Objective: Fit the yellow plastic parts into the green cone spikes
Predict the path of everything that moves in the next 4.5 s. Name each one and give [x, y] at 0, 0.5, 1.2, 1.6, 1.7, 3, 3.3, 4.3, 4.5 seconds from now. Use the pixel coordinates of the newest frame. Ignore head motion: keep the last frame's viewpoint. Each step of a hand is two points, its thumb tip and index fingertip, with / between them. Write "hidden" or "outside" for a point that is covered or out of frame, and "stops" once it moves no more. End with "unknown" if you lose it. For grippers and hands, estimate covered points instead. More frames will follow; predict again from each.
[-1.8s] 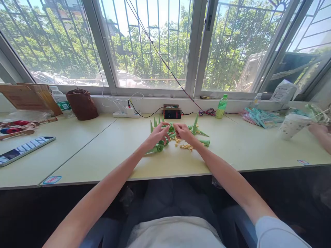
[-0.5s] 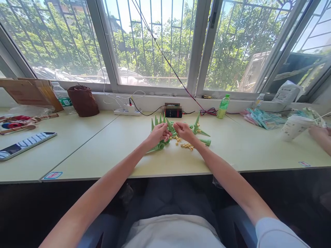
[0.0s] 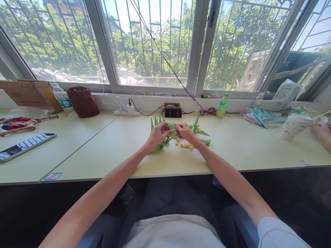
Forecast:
green plastic cone spike: [171, 126] [170, 126] [171, 134] [171, 134] [171, 134] [172, 145] stops
left hand: [175, 131]/[172, 127] [174, 131]/[171, 124] [173, 126]/[168, 127] [172, 126]/[168, 128] [172, 125]/[168, 128] [173, 138]/[172, 138] [173, 136]/[172, 137] [174, 132]/[173, 133] [173, 131]/[174, 134]
right hand: [173, 123]/[179, 130] [173, 123]/[179, 131] [172, 125]/[177, 132] [172, 125]/[176, 133] [172, 126]/[176, 133] [179, 140]/[177, 140] [178, 139]/[178, 140] [172, 129]/[171, 130] [173, 129]/[174, 130]

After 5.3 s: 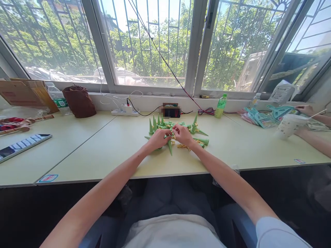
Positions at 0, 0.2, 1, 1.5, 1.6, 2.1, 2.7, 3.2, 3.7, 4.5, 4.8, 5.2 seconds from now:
green plastic cone spike: [170, 145] [170, 143] [169, 137] [168, 137] [168, 137] [169, 138] [170, 138] [172, 132] [172, 130] [172, 132] [171, 131] [171, 134]
left hand: [172, 137]/[173, 137] [170, 135]/[172, 135] [167, 130]/[168, 130] [166, 130]/[168, 131] [166, 130]/[168, 131] [166, 131]/[169, 132] [168, 130]/[170, 131] [169, 127]/[171, 124] [169, 125]/[170, 123] [169, 126]/[170, 123] [168, 126]/[169, 125] [168, 128]/[168, 127]
right hand: [174, 131]/[172, 131] [174, 130]/[172, 131] [173, 129]/[173, 133] [174, 130]/[174, 134] [174, 130]/[175, 134] [175, 130]/[175, 134] [173, 130]/[175, 134] [174, 126]/[175, 127] [175, 125]/[174, 124] [175, 123]/[176, 129] [173, 125]/[175, 130] [173, 129]/[173, 129]

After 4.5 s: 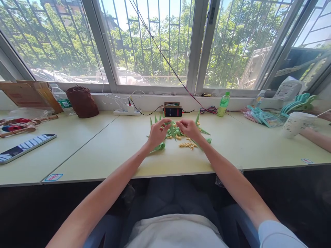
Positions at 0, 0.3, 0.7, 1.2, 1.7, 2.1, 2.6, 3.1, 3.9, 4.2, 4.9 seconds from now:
green plastic cone spike: [173, 131] [173, 131] [173, 134] [172, 135] [171, 137] [168, 138] [170, 137] [174, 133] stops
left hand: [170, 125]/[172, 122] [170, 126]/[170, 124] [170, 127]/[170, 127] [170, 127]/[170, 127] [169, 130]/[170, 129] [169, 130]/[171, 131] [169, 129]/[170, 129] [171, 127]/[172, 124] stops
right hand: [176, 122]/[178, 128] [175, 124]/[177, 129] [174, 128]/[175, 128] [174, 128]/[177, 132] [172, 131]/[175, 134] [170, 132]/[177, 137] [171, 132]/[173, 133] [175, 123]/[179, 132] [174, 125]/[177, 133] [174, 128]/[177, 131] [175, 126]/[180, 132]

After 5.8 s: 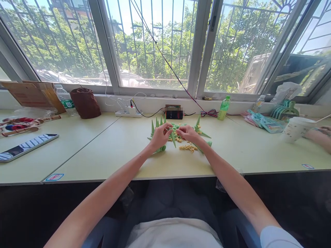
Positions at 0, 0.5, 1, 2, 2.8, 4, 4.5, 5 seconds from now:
green plastic cone spike: [173, 138] [174, 136] [174, 136] [166, 123] hidden hidden hidden hidden
green plastic cone spike: [204, 135] [204, 135] [204, 135] [204, 135] hidden [192, 114] [172, 129] [173, 148]
left hand: [172, 130]/[173, 128] [172, 130]/[173, 129] [172, 130]/[174, 129] [171, 126]/[170, 129] [178, 129]/[175, 127] [176, 128]/[177, 126] [174, 127]/[171, 125] [176, 139]/[173, 141]
right hand: [175, 130]/[179, 136] [175, 129]/[179, 134] [176, 129]/[181, 136] [212, 118]/[210, 119] [202, 132]/[202, 132] [189, 118]/[194, 114] [170, 137]/[174, 128] [181, 134]/[182, 136]

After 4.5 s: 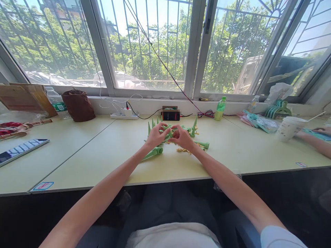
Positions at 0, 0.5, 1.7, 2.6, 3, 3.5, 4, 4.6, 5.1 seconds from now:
green plastic cone spike: [170, 131] [171, 150] [170, 147] [171, 144] stops
left hand: [171, 129]/[168, 127] [173, 141]/[171, 143] [170, 138]/[172, 139] [170, 134]/[171, 134] stops
right hand: [167, 139]/[171, 130] [179, 136]/[179, 138] [177, 138]/[178, 140] [175, 135]/[177, 136] [174, 137]/[175, 137] [174, 137]/[177, 140] [174, 138]/[176, 138] [173, 135]/[178, 140] [174, 135]/[177, 139]

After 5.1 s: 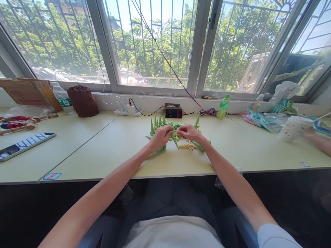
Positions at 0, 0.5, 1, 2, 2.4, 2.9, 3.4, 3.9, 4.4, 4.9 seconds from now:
right hand: [176, 132]/[179, 135] [177, 128]/[183, 135] [179, 131]/[181, 133] [180, 129]/[184, 134] [179, 126]/[183, 134] [177, 130]/[178, 131] [174, 129]/[181, 137] [174, 133]/[177, 135] stops

